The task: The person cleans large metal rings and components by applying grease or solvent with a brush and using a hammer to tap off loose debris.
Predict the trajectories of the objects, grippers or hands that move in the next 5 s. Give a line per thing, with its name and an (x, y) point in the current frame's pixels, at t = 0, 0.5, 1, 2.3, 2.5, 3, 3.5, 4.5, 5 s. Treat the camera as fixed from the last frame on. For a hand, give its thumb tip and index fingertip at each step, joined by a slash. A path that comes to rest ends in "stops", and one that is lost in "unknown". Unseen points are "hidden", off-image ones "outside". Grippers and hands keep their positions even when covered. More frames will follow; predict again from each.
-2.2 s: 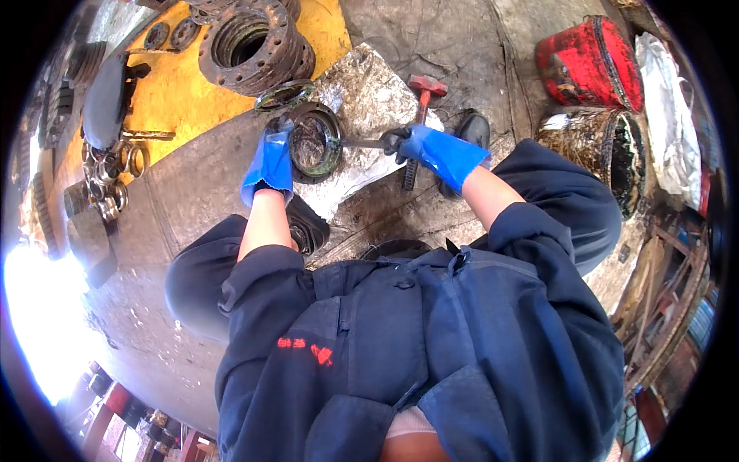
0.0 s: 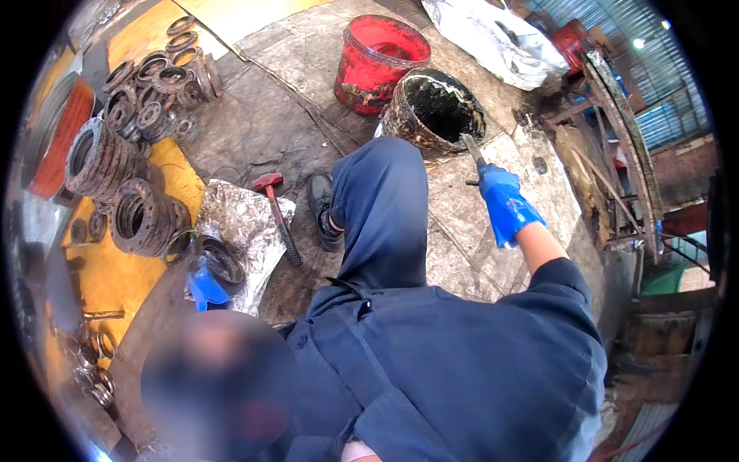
flat metal scraper blade: (475, 152) (468, 135) (483, 179) (224, 272) (222, 277) (215, 245) (223, 274) (244, 278) (234, 239)
right hand: (484, 173)/(485, 168) (488, 158)/(485, 152) (505, 181)/(498, 186) (240, 269)/(227, 273) (245, 272)/(238, 276) (225, 236)/(232, 240) (234, 269)/(238, 266) (263, 264)/(263, 268) (258, 226)/(259, 231)

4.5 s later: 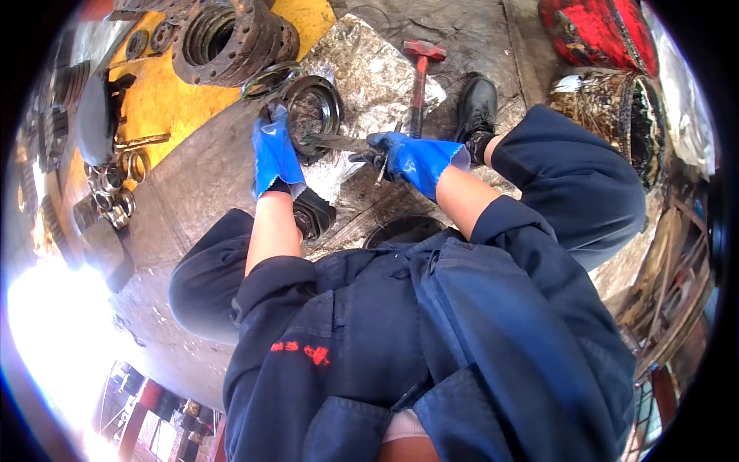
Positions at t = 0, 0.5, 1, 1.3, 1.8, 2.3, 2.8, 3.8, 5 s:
flat metal scraper blade: (339, 143) (356, 103) (687, 148) (639, 183) (559, 149) (366, 117) (353, 114) (354, 143) (347, 82)
left hand: (279, 108)/(281, 102) (282, 107)/(285, 99) (293, 105)/(301, 91) (297, 108)/(307, 95) (295, 121)/(296, 100) (290, 110)/(290, 99) (284, 107)/(285, 101) (283, 110)/(281, 100) (283, 115)/(282, 107)
right hand: (370, 138)/(367, 142) (396, 102)/(395, 110) (699, 188)/(693, 176) (633, 216)/(637, 208) (660, 236)/(661, 224) (396, 112)/(406, 111) (370, 114)/(374, 118) (378, 146)/(386, 139) (385, 68)/(378, 73)

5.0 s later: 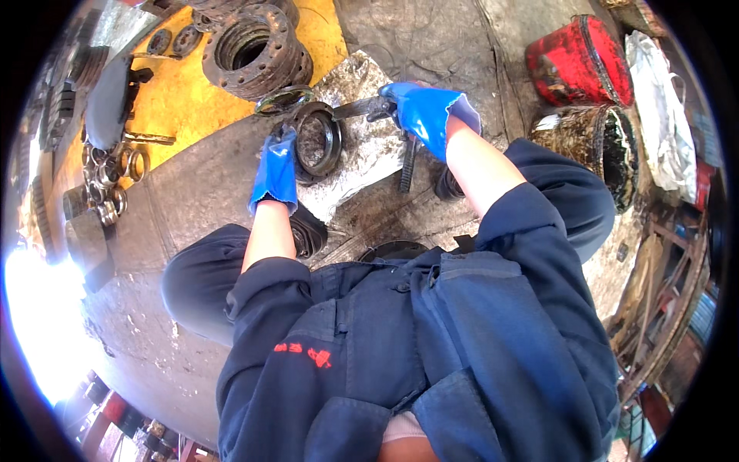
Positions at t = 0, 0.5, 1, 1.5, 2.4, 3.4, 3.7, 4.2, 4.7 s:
flat metal scraper blade: (356, 109) (349, 109) (352, 146) (657, 157) hidden outside outside outside outside
dark metal flange ring: (313, 142) (312, 142) (312, 139) (315, 139) (321, 146) (340, 146) (286, 47) (245, 51) (229, 44)
left hand: (292, 133)/(291, 127) (289, 135)/(287, 125) (291, 132)/(289, 123) (307, 130)/(307, 120) (335, 153)/(327, 150) (341, 132)/(335, 125) (298, 75)/(271, 60) (259, 98)/(251, 63) (243, 90)/(229, 71)
right hand: (390, 100)/(383, 104) (370, 100)/(379, 111) (349, 153)/(349, 143) (666, 183)/(662, 178) (651, 207)/(655, 189) outside outside outside outside

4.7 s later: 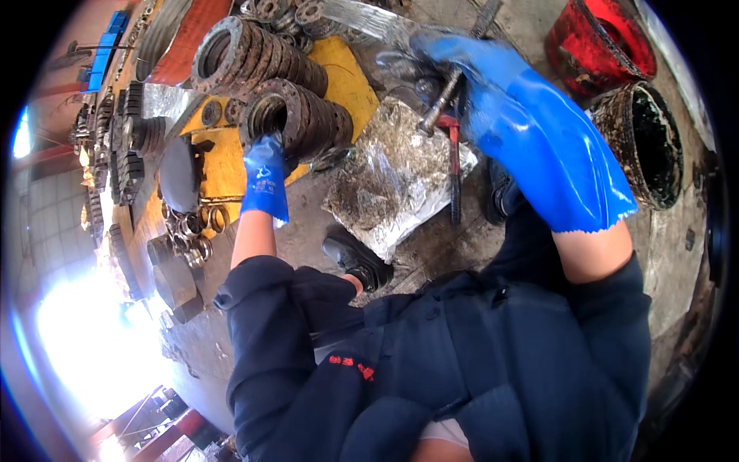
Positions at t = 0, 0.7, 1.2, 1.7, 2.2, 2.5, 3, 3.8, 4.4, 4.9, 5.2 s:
flat metal scraper blade: (367, 21) (366, 32) (380, 29) (397, 32) (348, 55) (302, 123) (303, 114) (263, 146) (275, 127) (285, 110) (283, 106)
thin greenish greasy ring: (329, 158) (326, 160) (325, 161) (301, 158) (263, 154) (161, 208) (152, 218) (146, 212) (146, 210) (146, 214) (148, 204)
left hand: (294, 156)/(278, 141) (342, 154)/(341, 146) (344, 156)/(345, 141) (327, 165)/(324, 164) (232, 180)/(239, 173) (164, 237)/(168, 222) (161, 243)/(162, 229) (159, 231)/(160, 218) (153, 235)/(155, 220) (152, 235)/(154, 220) (156, 226)/(157, 211)
right hand: (427, 44)/(415, 48) (463, 56)/(445, 58) (497, 85)/(478, 85) (470, 69)/(453, 73) (399, 73)/(388, 54) (351, 108)/(334, 105) (342, 82)/(324, 94) (290, 145)/(284, 138) (272, 141)/(275, 127) (299, 122)/(319, 105) (318, 112)/(320, 98)

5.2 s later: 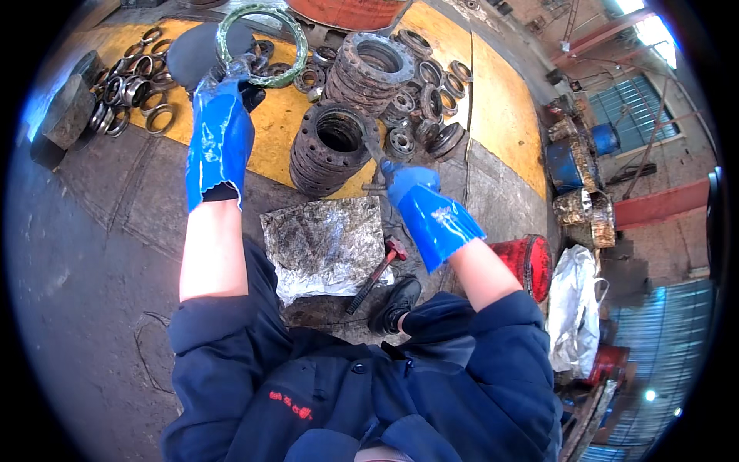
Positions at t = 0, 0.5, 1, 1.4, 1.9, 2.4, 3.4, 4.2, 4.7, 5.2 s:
flat metal scraper blade: (373, 144) (371, 124) (365, 130) (381, 148) (506, 209) (498, 379) (414, 178) (409, 185) (382, 186) (392, 172)
thin greenish greasy ring: (262, 45) (271, 42) (279, 44) (298, 48) (347, 70) (385, 135) (382, 109) (377, 110) (372, 116) (367, 121)
left hand: (242, 67)/(254, 61) (251, 86)/(263, 65) (265, 78)/(276, 62) (281, 73)/(291, 65) (319, 83)/(327, 79) (353, 133)/(361, 126) (355, 118)/(360, 116) (348, 121)/(350, 114) (356, 131)/(354, 128) (353, 130)/(350, 129)
right hand: (393, 177)/(392, 168) (401, 145)/(383, 130) (393, 165)/(378, 145) (401, 179)/(395, 167) (518, 235)/(514, 229) (498, 398)/(495, 390) (452, 203)/(435, 198) (435, 203)/(421, 204) (379, 224)/(390, 201) (396, 222)/(393, 196)

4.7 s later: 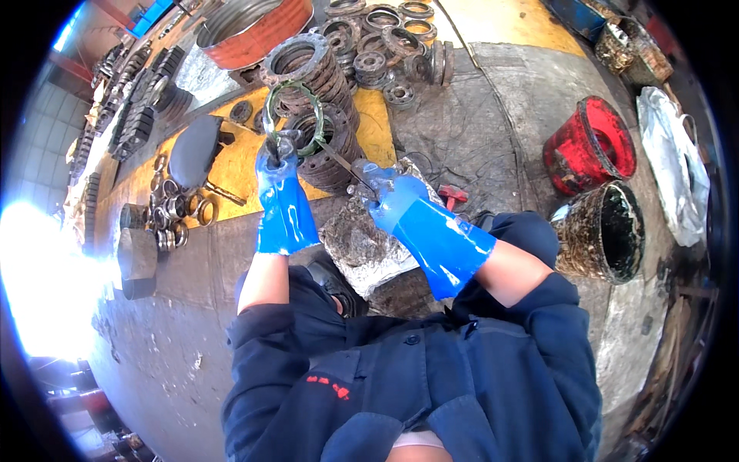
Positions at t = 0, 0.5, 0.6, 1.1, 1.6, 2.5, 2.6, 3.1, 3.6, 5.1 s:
flat metal scraper blade: (344, 164) (344, 146) (346, 144) (364, 152) (366, 178) (406, 79) (492, 133) (620, 276) (647, 246) (349, 178)
thin greenish greasy ring: (293, 119) (294, 126) (295, 129) (314, 159) (321, 208) (342, 194) (344, 186) (347, 175) (328, 159) (329, 204)
left hand: (288, 142)/(291, 138) (284, 143)/(290, 141) (286, 145)/(292, 142) (286, 170)/(296, 157) (289, 192)/(298, 186) (324, 174)/(327, 168) (333, 179)/(336, 168) (339, 179)/(344, 173) (308, 163)/(310, 140) (322, 188)/(324, 176)
right hand: (365, 197)/(363, 170) (379, 186)/(365, 164) (384, 183)/(367, 163) (419, 180)/(386, 164) (444, 198)/(405, 188) (497, 156)/(480, 123) (570, 166)/(569, 130) (629, 306)/(624, 304) (654, 288)/(647, 273) (413, 195)/(384, 177)

